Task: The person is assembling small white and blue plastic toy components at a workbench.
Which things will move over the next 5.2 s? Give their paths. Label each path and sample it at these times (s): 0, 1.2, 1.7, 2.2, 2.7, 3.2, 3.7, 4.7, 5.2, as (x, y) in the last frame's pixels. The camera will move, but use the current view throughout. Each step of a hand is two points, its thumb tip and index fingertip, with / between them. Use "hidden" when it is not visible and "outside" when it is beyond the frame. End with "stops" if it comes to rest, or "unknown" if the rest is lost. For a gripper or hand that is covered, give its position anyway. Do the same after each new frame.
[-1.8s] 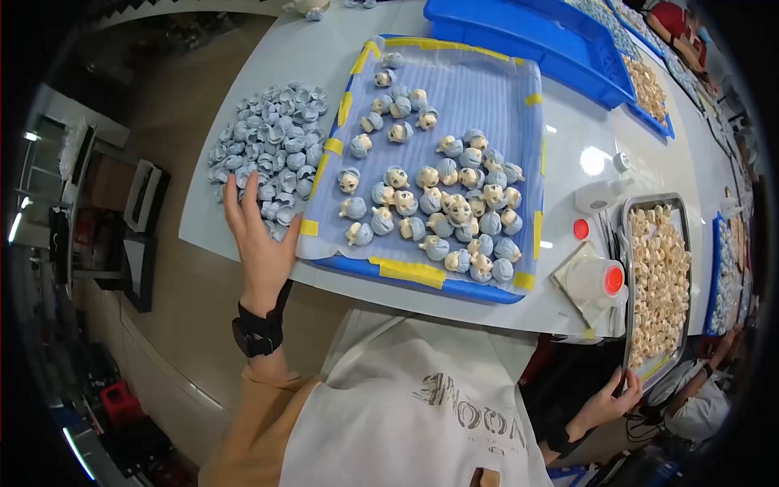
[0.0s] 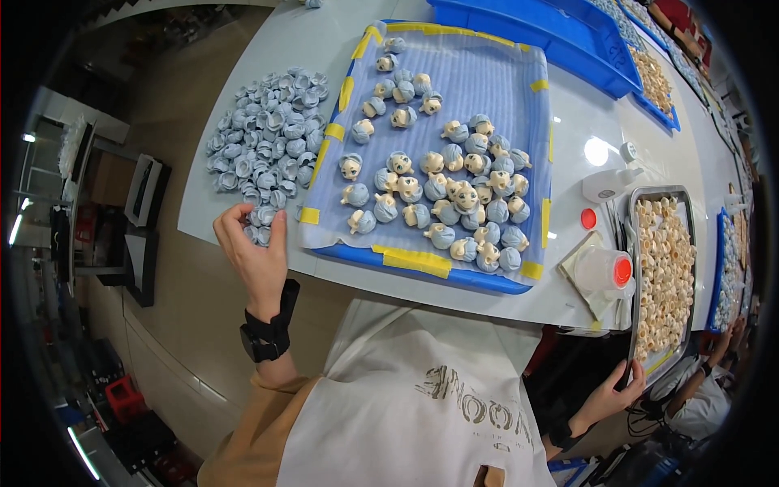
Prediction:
handful of light blue toy hair pieces: (259, 224) (234, 222) (206, 226) (201, 230) (337, 234) (375, 242) (501, 332) (507, 288) (499, 285)
cream doll head: hidden hidden hidden (652, 354) (662, 367) (636, 359) (548, 357) (635, 283) (624, 279)
light blue toy hair piece: hidden hidden hidden hidden hidden hidden (525, 348) (528, 300) (528, 276)
left hand: (279, 215)/(251, 207) (249, 205)/(235, 206) (218, 205)/(217, 205) (210, 208)/(208, 199) (309, 261)/(375, 221) (379, 256)/(417, 246) (517, 364)/(545, 334) (529, 319)/(541, 283) (521, 260)/(534, 255)

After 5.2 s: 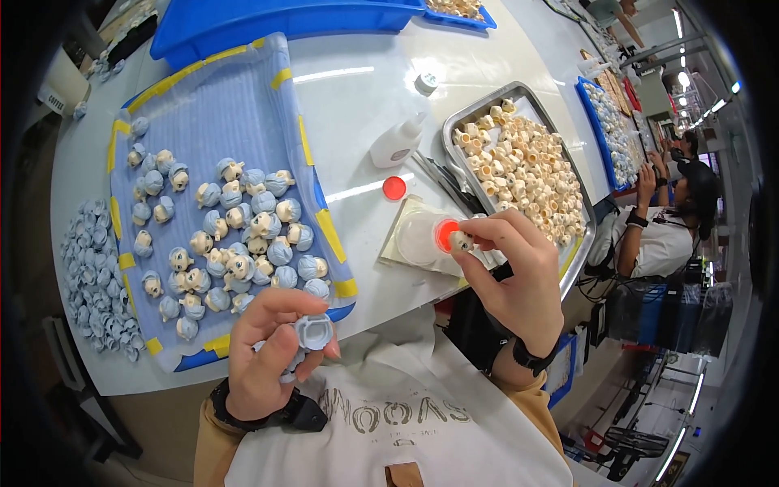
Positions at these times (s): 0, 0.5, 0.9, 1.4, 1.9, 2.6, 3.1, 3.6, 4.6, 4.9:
handful of light blue toy hair pieces: (287, 359) (306, 341) (306, 354) (307, 351) (308, 360) (303, 382) (317, 367) (310, 366) (278, 376) (300, 364)
cream doll head: (460, 241) (446, 325) (373, 354) (363, 343) (374, 356) (355, 392) (368, 366) (370, 367) hidden hidden
light blue toy hair piece: (314, 331) (359, 330) (357, 347) (349, 344) (355, 358) (352, 359) (350, 360) (349, 366) hidden hidden
left hand: (286, 334)/(322, 294) (342, 349)/(357, 307) (354, 364)/(364, 331) (345, 341)/(351, 352) (346, 353)/(359, 350) (343, 391)/(352, 370) (352, 382)/(355, 335) (349, 380)/(352, 338) (257, 323)/(275, 362) (276, 297)/(297, 353)
right hand: (467, 253)/(470, 230) (441, 325)/(462, 298) (377, 375)/(375, 341) (346, 359)/(366, 321) (347, 376)/(362, 329) (343, 402)/(345, 368) (373, 378)/(346, 339) (372, 376)/(342, 348) (568, 242)/(572, 232) (578, 256)/(581, 248)

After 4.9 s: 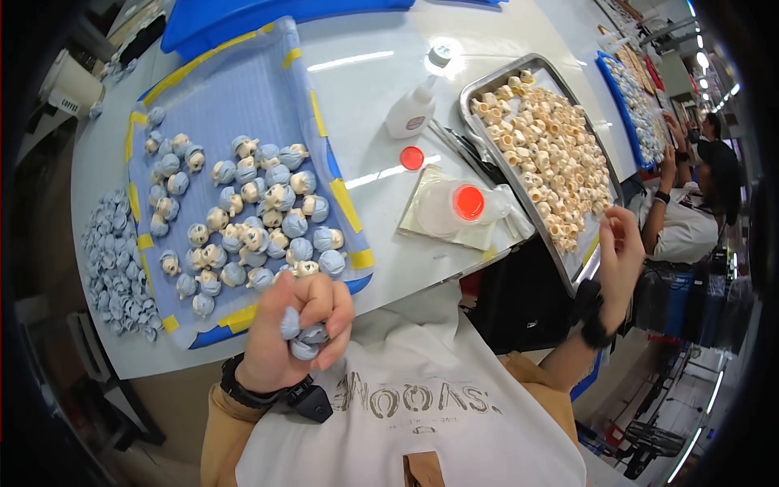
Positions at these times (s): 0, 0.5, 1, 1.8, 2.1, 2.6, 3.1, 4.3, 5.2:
handful of light blue toy hair pieces: (304, 337) (328, 359) (322, 322) (319, 320) (328, 323) (323, 329) (328, 336) (323, 336) (278, 333)
cream doll head: (606, 213) (390, 338) (503, 226) (480, 211) (402, 331) (380, 332) (380, 347) (383, 346) hidden
light blue toy hair piece: hidden (338, 332) (351, 321) (353, 321) (370, 318) (366, 328) (367, 345) (362, 343) hidden
left hand: (281, 267)/(303, 326) (313, 295)/(362, 331) (340, 338)/(364, 293) (333, 327)/(354, 292) (354, 329)/(372, 290) (369, 346)/(366, 305) (369, 354)/(373, 325) (363, 359)/(371, 322) (251, 295)/(293, 271)
right hand: (606, 231)/(608, 222) (405, 348)/(383, 338) (499, 251)/(510, 223) (486, 230)/(490, 203) (407, 337)/(410, 319) (375, 353)/(375, 307) (363, 376)/(371, 322) (384, 358)/(353, 332) (618, 208)/(619, 192)

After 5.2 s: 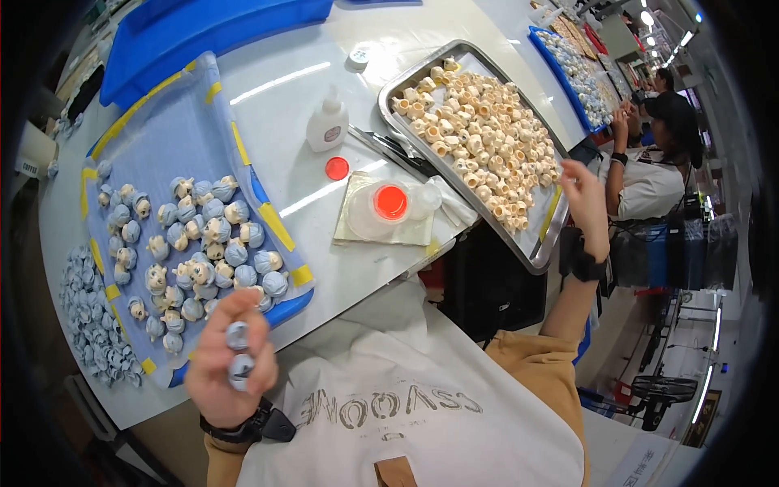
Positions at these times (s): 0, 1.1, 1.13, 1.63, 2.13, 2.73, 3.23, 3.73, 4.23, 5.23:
handful of light blue toy hair pieces: (240, 356) (289, 352) (282, 362) (282, 351) (274, 350) (268, 344) (265, 341) (271, 347) (265, 355) (217, 357)
cream doll head: hidden (346, 330) (360, 314) (417, 199) (400, 207) (410, 250) (314, 336) (323, 332) (327, 343) hidden
light blue toy hair piece: (237, 335) (288, 326) (280, 321) (307, 339) (307, 326) (313, 332) (300, 332) (307, 332) (305, 344) hidden
left hand: (209, 324)/(243, 296) (303, 350)/(318, 315) (292, 342)/(306, 303) (317, 347)/(336, 315) (303, 339)/(317, 295) (317, 355)/(299, 307) (306, 348)/(304, 322) (303, 339)/(308, 332) (309, 361)/(299, 324) (196, 328)/(213, 292)
right hand: (565, 177)/(564, 162) (356, 340)/(341, 314) (371, 325)/(356, 295) (435, 216)/(423, 186) (416, 215)/(399, 192) (401, 270)/(404, 242) (329, 359)/(303, 321) (310, 348)/(306, 306) (324, 348)/(287, 327) (568, 179)/(571, 162)

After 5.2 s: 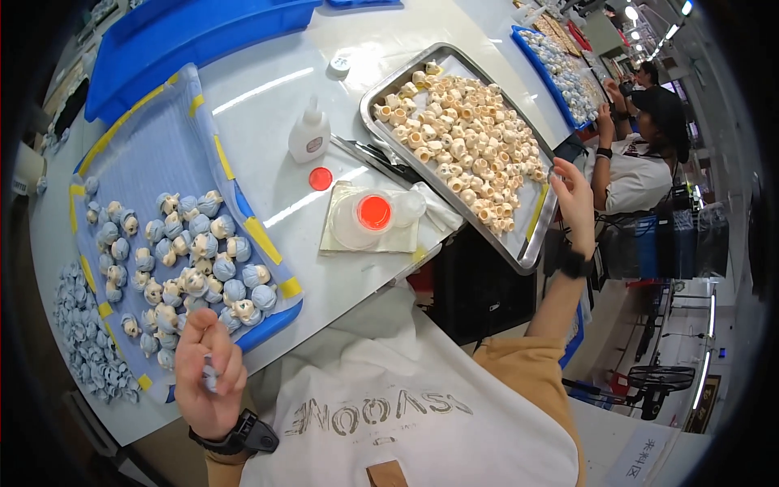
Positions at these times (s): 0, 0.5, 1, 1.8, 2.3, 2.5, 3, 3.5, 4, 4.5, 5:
handful of light blue toy hair pieces: (209, 375) (240, 373) (263, 364) (264, 371) (264, 375) (232, 353) (224, 338) (242, 344) (253, 350) (258, 359) (255, 358)
cream doll head: (554, 174) (530, 179) (336, 355) (317, 349) (323, 348) (397, 242) (383, 212) (388, 234) (306, 345) stops
light blue toy hair piece: hidden hidden (294, 364) (306, 345) (308, 344) (223, 318) (247, 331) (278, 336) (291, 342) stops
left hand: (187, 347)/(200, 310) (219, 339)/(252, 351) (296, 363)/(306, 342) (300, 358)/(304, 318) (302, 360)/(306, 322) (209, 333)/(249, 305) (223, 347)/(247, 305) (267, 352)/(280, 311) (294, 353)/(287, 310) (290, 354)/(280, 299) (270, 353)/(284, 317)
right hand: (551, 175)/(554, 158) (530, 200)/(531, 180) (343, 371)/(321, 348) (336, 354)/(309, 343) (344, 346)/(317, 336) (409, 258)/(397, 227) (400, 222)/(381, 200) (394, 260)/(387, 231) (324, 359)/(297, 328) (304, 377)/(286, 331) (306, 367)/(279, 322)

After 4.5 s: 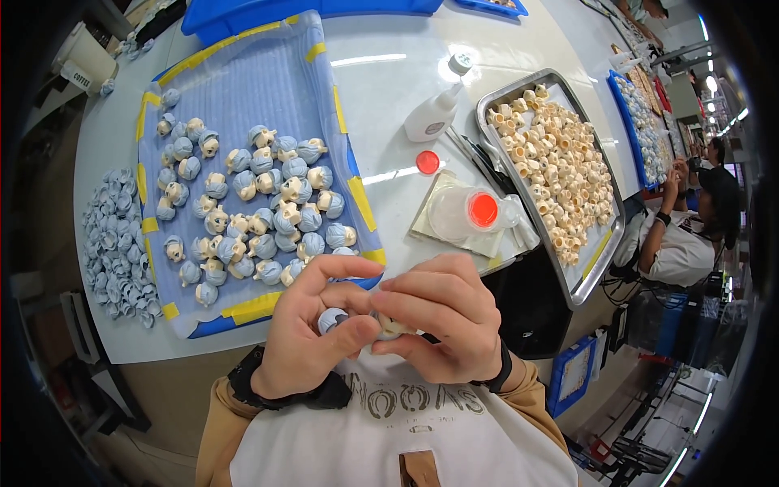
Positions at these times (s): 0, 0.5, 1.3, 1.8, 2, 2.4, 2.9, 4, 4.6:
handful of light blue toy hair pieces: (331, 320) (332, 319) (328, 336) hidden hidden hidden hidden hidden hidden
cream doll head: (394, 323) (391, 321) (396, 340) hidden hidden hidden hidden hidden hidden
cream doll head: hidden hidden hidden hidden (606, 224) (427, 350) hidden (496, 253) (395, 329)
light blue toy hair piece: hidden hidden hidden (283, 306) (323, 322) (386, 345) (374, 336) (380, 310) (380, 327)
left hand: (375, 324)/(370, 267) (362, 319)/(370, 286) (363, 351)/(363, 313) (266, 297)/(272, 261) (326, 344)/(335, 312) (380, 365)/(405, 326) (375, 347)/(398, 332) (368, 332)/(378, 283) (368, 323)/(375, 288)
right hand: (371, 351)/(380, 300) (377, 341)/(380, 289) (386, 354)/(368, 322) (611, 227)/(614, 214) (604, 228)/(603, 219) (446, 363)/(453, 338) (453, 332)/(452, 309) (491, 273)/(507, 248) (403, 347)/(398, 312)

